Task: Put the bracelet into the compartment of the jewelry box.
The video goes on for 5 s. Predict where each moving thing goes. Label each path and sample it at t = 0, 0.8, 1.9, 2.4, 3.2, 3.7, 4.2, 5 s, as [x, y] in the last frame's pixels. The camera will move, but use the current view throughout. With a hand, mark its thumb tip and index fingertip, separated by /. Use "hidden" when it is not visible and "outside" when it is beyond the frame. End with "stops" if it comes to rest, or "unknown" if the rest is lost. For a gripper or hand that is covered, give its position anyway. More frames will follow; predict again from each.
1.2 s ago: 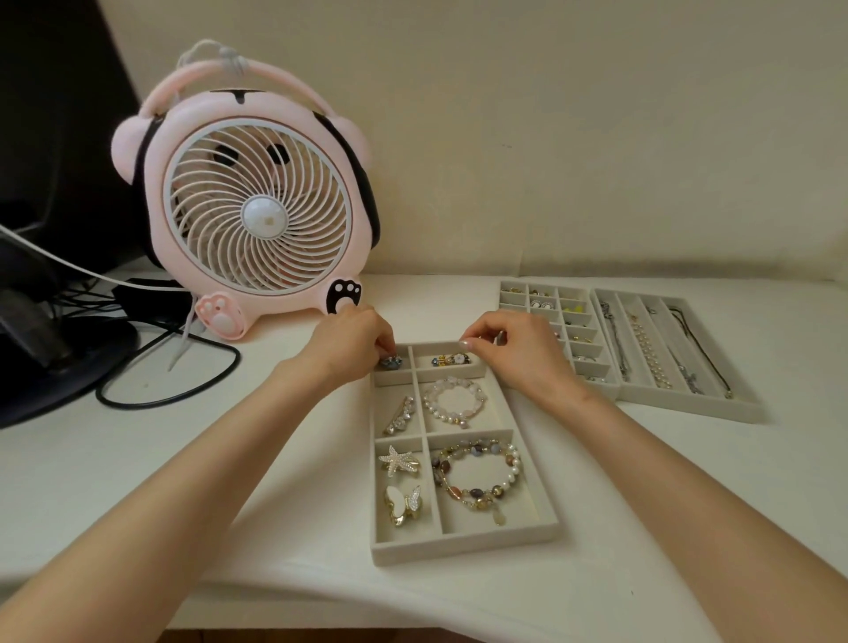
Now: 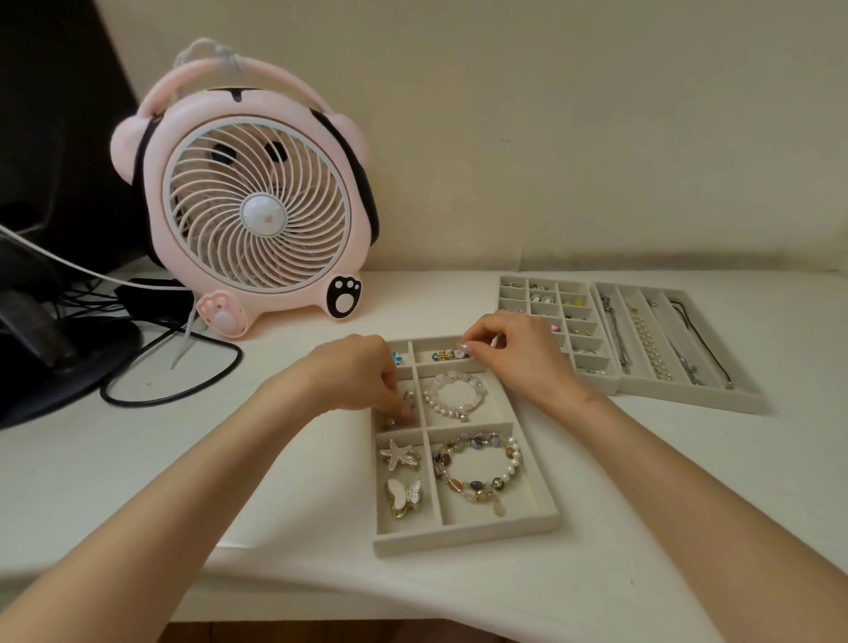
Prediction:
silver rhinestone hair clip: [401, 408] [396, 408] [398, 408] [398, 408] [398, 408] [398, 408] [399, 405] [444, 294]
left hand: [413, 410]/[391, 401] [400, 394]/[391, 372] [406, 455]/[399, 440] [416, 454]/[396, 440] [412, 463]/[410, 442] [408, 413]/[404, 408] [397, 390]/[393, 382] [417, 385]/[391, 358]
right hand: [462, 344]/[461, 346] [466, 343]/[463, 344] [465, 343]/[461, 345] [465, 345]/[460, 345] [467, 344]/[463, 345] [467, 342]/[462, 344] [467, 345]/[463, 345] [482, 328]/[463, 331]

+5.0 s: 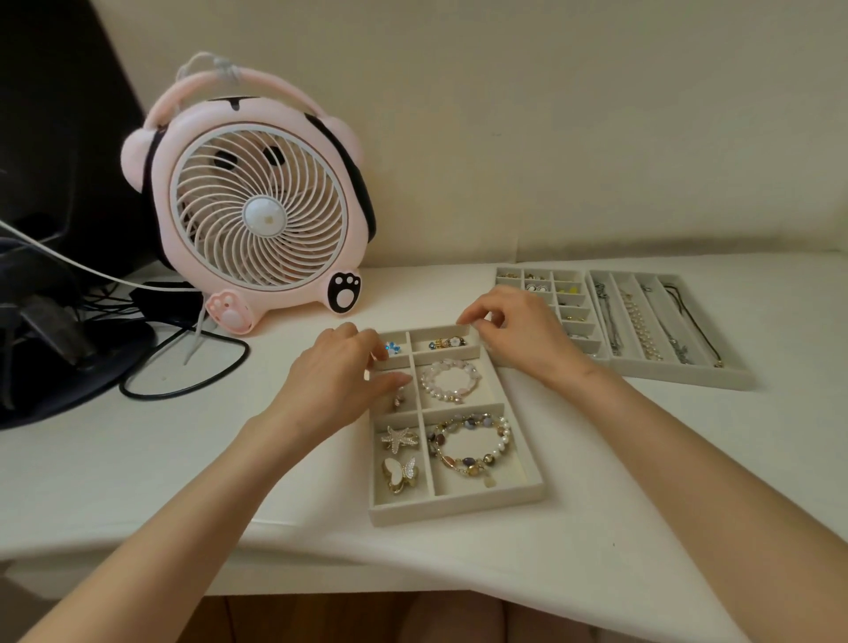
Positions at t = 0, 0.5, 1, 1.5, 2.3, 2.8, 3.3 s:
grey six-compartment bracelet tray: [448, 418] [445, 411] [430, 344] [445, 313] [450, 303] [462, 297] [468, 290]
grey grid earring tray: [550, 316] [550, 316] [550, 316] [550, 316] [549, 314] [561, 298] [562, 288]
grey long-slot necklace tray: [660, 325] [660, 325] [657, 322] [659, 323] [660, 326] [655, 300] [643, 286]
left hand: [412, 371]/[388, 347] [455, 501]/[404, 372] [405, 393]/[376, 329] [412, 353]/[389, 321] [424, 339]/[402, 329] [447, 332]/[423, 326] [476, 329]/[440, 317]
right hand: [475, 316]/[457, 319] [550, 363]/[532, 360] [692, 377]/[720, 330] [708, 375]/[716, 368] [711, 380]/[721, 375] [703, 340]/[732, 313] [632, 327]/[703, 293]

